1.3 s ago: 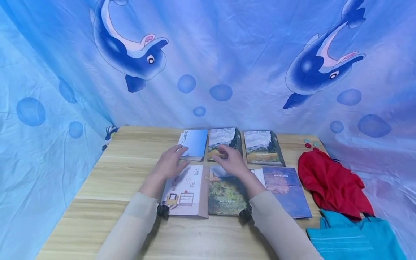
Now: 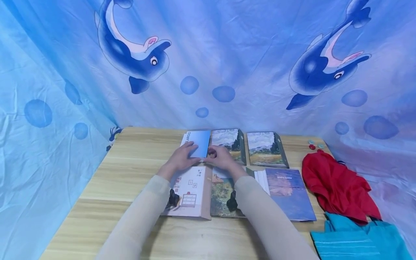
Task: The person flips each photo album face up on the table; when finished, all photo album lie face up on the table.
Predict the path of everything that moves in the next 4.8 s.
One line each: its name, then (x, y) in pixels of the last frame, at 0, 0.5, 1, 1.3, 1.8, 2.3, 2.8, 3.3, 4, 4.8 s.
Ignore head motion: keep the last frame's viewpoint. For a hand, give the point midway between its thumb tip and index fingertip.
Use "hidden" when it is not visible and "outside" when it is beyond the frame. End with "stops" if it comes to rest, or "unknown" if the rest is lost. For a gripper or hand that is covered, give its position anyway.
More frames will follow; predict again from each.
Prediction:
blue Polaroid photo album: (195, 145) (194, 145) (194, 145) (194, 145) (194, 144) (194, 142) (196, 140) (199, 139) (198, 137) (191, 137)
left hand: (195, 152) (196, 152) (193, 153) (193, 155) (186, 150) (186, 148) (188, 148) (191, 147) (191, 145) (184, 143)
right hand: (201, 155) (199, 156) (199, 155) (200, 156) (196, 153) (198, 148) (199, 146) (197, 146) (195, 145) (190, 148)

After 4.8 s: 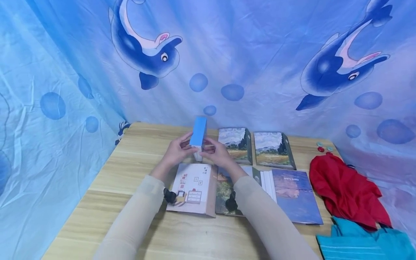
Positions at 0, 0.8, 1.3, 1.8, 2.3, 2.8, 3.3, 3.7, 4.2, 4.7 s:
blue Polaroid photo album: (198, 134) (196, 141) (198, 144) stops
left hand: (192, 140) (182, 145) (181, 151) (181, 149) (194, 143) (210, 144) (224, 147) (231, 149) (240, 153) (235, 152)
right hand: (197, 146) (199, 155) (201, 155) (203, 151) (212, 146) (232, 144) (247, 144) (247, 148) (247, 151) (242, 151)

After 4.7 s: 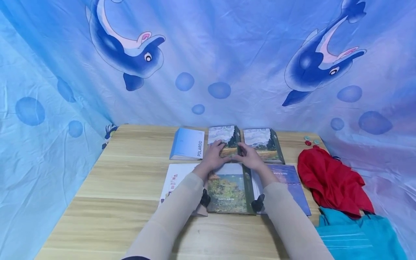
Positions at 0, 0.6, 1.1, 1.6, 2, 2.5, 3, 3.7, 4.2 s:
wheat field painting photo album: (224, 143) (224, 142) (225, 141) (225, 140) (225, 139) (227, 137) (230, 135) (233, 133) (230, 133)
left hand: (225, 150) (224, 150) (223, 150) (223, 149) (224, 148) (225, 146) (227, 143) (228, 141) (224, 139)
right hand: (232, 149) (231, 150) (234, 150) (234, 147) (234, 147) (235, 143) (236, 140) (233, 138) (230, 143)

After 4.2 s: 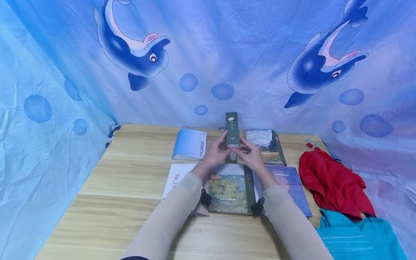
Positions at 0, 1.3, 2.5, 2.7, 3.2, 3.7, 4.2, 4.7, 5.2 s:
wheat field painting photo album: (232, 134) (225, 141) stops
left hand: (227, 139) (214, 147) (211, 147) (212, 145) (221, 144) (228, 147) (241, 154) (252, 159) (255, 159)
right hand: (232, 143) (231, 156) (237, 153) (242, 149) (254, 145) (269, 147) (277, 149) (279, 155) (277, 156)

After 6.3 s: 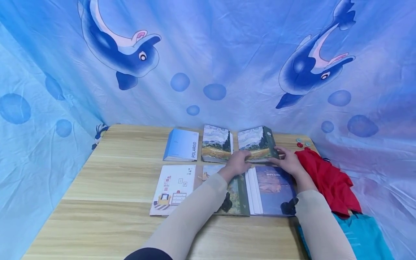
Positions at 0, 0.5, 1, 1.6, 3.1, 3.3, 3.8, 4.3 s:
wheat field painting photo album: (257, 144) (258, 143) (258, 142) (258, 140) (260, 136) (258, 136) (256, 136) (251, 139)
left hand: (249, 162) (250, 158) (253, 155) (255, 153) (253, 147) (252, 146) (251, 143) (247, 145)
right hand: (269, 153) (270, 151) (269, 149) (266, 145) (260, 146) (258, 146) (256, 147) (252, 148)

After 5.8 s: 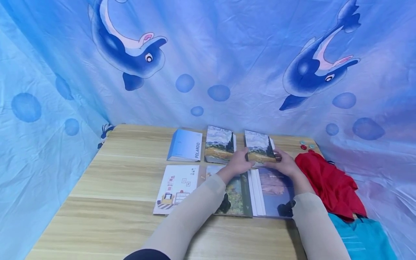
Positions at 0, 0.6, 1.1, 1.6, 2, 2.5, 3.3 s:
left hand: (249, 154) (244, 152) (229, 155) (206, 164) (192, 173) (183, 191) (186, 206)
right hand: (266, 156) (268, 153) (258, 154) (244, 160) (232, 168) (216, 181) (198, 197)

